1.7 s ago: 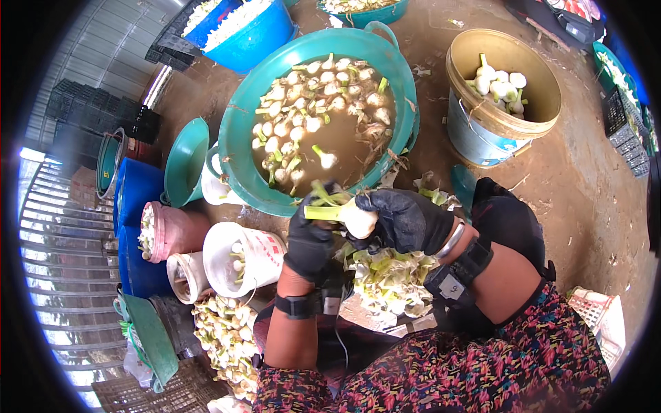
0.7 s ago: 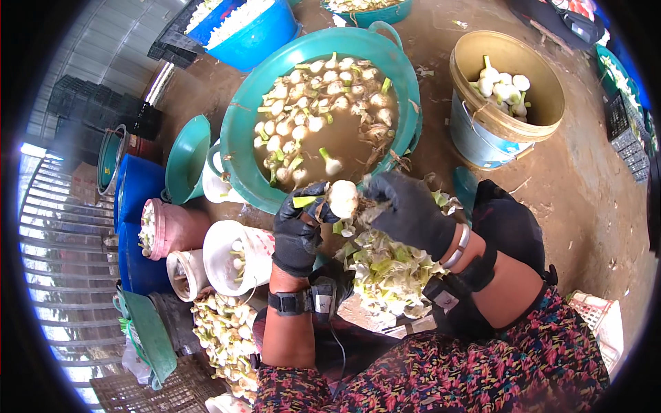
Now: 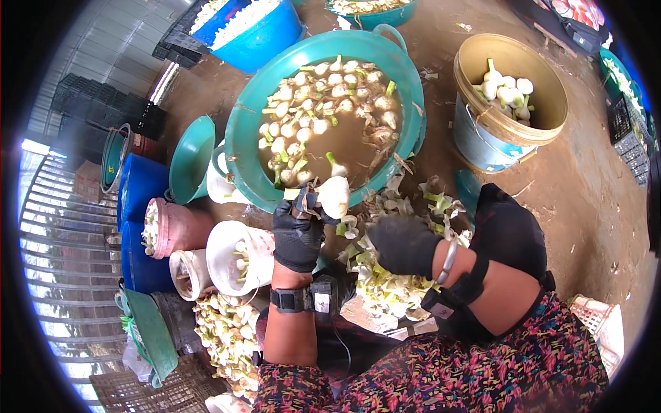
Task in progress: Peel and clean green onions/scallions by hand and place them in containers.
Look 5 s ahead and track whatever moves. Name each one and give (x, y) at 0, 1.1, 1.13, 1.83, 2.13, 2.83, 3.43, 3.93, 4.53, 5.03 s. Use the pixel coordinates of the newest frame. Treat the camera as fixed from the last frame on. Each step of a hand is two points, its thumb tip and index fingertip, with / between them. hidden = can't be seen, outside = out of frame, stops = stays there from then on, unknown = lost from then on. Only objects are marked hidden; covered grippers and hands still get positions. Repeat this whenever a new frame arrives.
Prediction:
white bulb with long green stem: (333, 195) (360, 195) (360, 196) (358, 255) (366, 199) (366, 216) (316, 205) (511, 82) hidden hidden
white bulb with short green stem: (339, 170) (339, 170) (339, 170) (339, 170) (339, 170) (339, 170) (339, 170) (339, 170) (376, 153) (348, 220)
left hand: (328, 203)/(321, 189) (346, 213)/(345, 196) (347, 213)/(347, 197) (343, 220)/(345, 207) (333, 216)/(340, 200) (335, 229)/(333, 201) (291, 201)/(310, 201) (320, 179)/(321, 163) (338, 163)/(342, 156) (333, 200)/(336, 196)
right hand: (383, 250)/(381, 235) (366, 211)/(360, 178) (364, 212)/(360, 178) (358, 221)/(346, 245) (383, 179)/(361, 192) (378, 192)/(355, 206) (378, 257)/(368, 235) (466, 117)/(453, 114) (390, 174)/(392, 151) (359, 223)/(353, 187)

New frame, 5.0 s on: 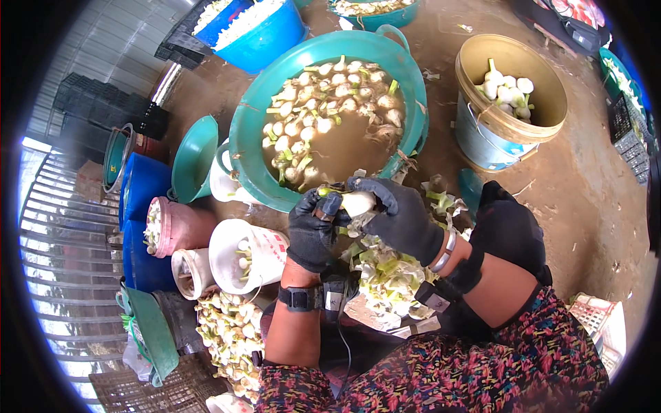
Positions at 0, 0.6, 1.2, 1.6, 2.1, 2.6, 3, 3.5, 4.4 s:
white bulb with short green stem: (356, 203) (363, 199) (366, 197) (367, 202) (370, 207) (372, 197) (368, 190) stops
left hand: (337, 196)/(340, 193) (343, 201)/(349, 195) (346, 201)/(350, 186) (355, 208)/(355, 195) (348, 209)/(351, 191) (346, 200)/(342, 181) (354, 202)/(349, 183) (358, 203)/(350, 180) (343, 199)/(341, 178)
right hand: (363, 218)/(356, 183) (369, 202)/(359, 185) (371, 192)/(366, 183) (371, 196)/(363, 188) (380, 180)/(357, 189) (381, 186)/(371, 181) (371, 199)/(365, 183) (372, 193)/(368, 184) (385, 168)/(369, 183)

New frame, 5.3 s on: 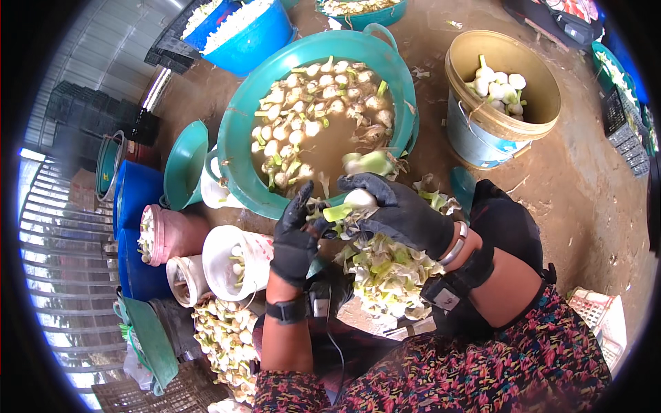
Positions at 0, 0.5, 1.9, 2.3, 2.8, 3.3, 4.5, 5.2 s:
white bulb with short green stem: (358, 202) (339, 206) hidden hidden hidden hidden hidden hidden
large brown-skinned bulb with stem: (375, 134) (375, 134) (376, 131) (375, 144) (369, 185) (368, 191) (361, 198) (361, 236)
left hand: (328, 221)/(313, 186) (317, 209)/(321, 197) (365, 143)/(365, 129) (369, 139)/(382, 136) (320, 208)/(320, 191) (348, 213)/(327, 170) (336, 208)/(336, 198) (346, 224)/(344, 209)
right hand: (360, 219)/(344, 190) (359, 232)/(363, 221) (434, 126)/(424, 126) (423, 129)/(416, 128) (369, 203)/(367, 171) (372, 209)/(366, 170) (375, 211)/(357, 181) (363, 208)/(336, 219)

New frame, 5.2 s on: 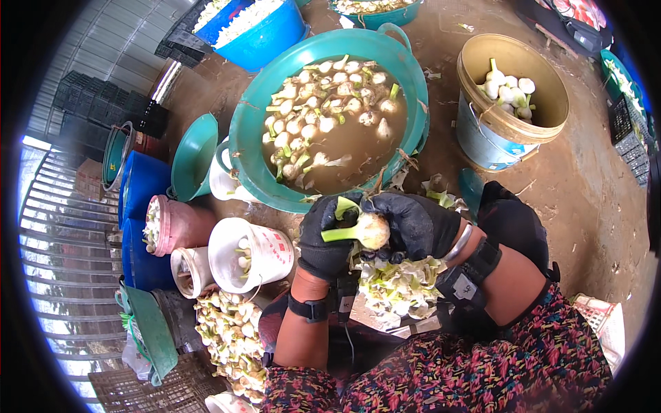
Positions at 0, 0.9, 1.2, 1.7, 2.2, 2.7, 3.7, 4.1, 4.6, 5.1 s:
large brown-skinned bulb with stem: (371, 230) (341, 206) (378, 199) (532, 77) hidden hidden hidden hidden hidden hidden
small white bulb with thin stem: (319, 159) (319, 159) (319, 159) (326, 157) (377, 163) (361, 202) (364, 227) (368, 209) (342, 200) (363, 199)
left hand: (356, 220)/(354, 204) (320, 209)/(318, 196) (348, 212)/(345, 200) (324, 176)/(319, 153) (334, 183)/(340, 176) (344, 201)/(346, 193) (348, 213)/(349, 198) (349, 219)/(351, 203) (322, 204)/(324, 194) (343, 202)/(344, 190)
right hand: (374, 203)/(347, 213) (382, 274)/(381, 260) (388, 203)/(381, 182) (434, 144)/(423, 143) (383, 191)/(376, 155) (368, 210)/(357, 191) (374, 190)/(354, 202) (377, 187)/(360, 193) (381, 263)/(370, 255) (368, 215)/(361, 184)

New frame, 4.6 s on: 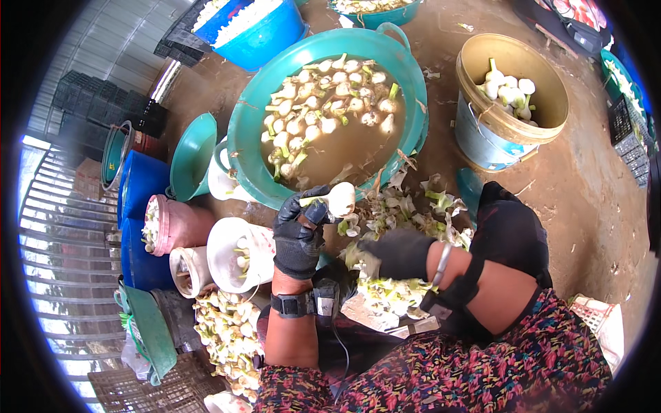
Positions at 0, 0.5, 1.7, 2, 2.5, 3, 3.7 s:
small white bulb with thin stem: (341, 199) (361, 198) (369, 216) (317, 197) (353, 200) (358, 198) (340, 197)
left hand: (321, 202)/(324, 192) (342, 201)/(344, 189) (345, 215)/(350, 205) (295, 198)/(307, 198) (345, 212)/(339, 197) (355, 220)/(352, 203) (320, 207)/(322, 191)
right hand: (380, 262)/(369, 254) (368, 214)/(360, 182) (372, 188)/(358, 192) (364, 273)/(349, 249) (368, 205)/(376, 205) (376, 201)/(381, 201) (402, 174)/(404, 164)

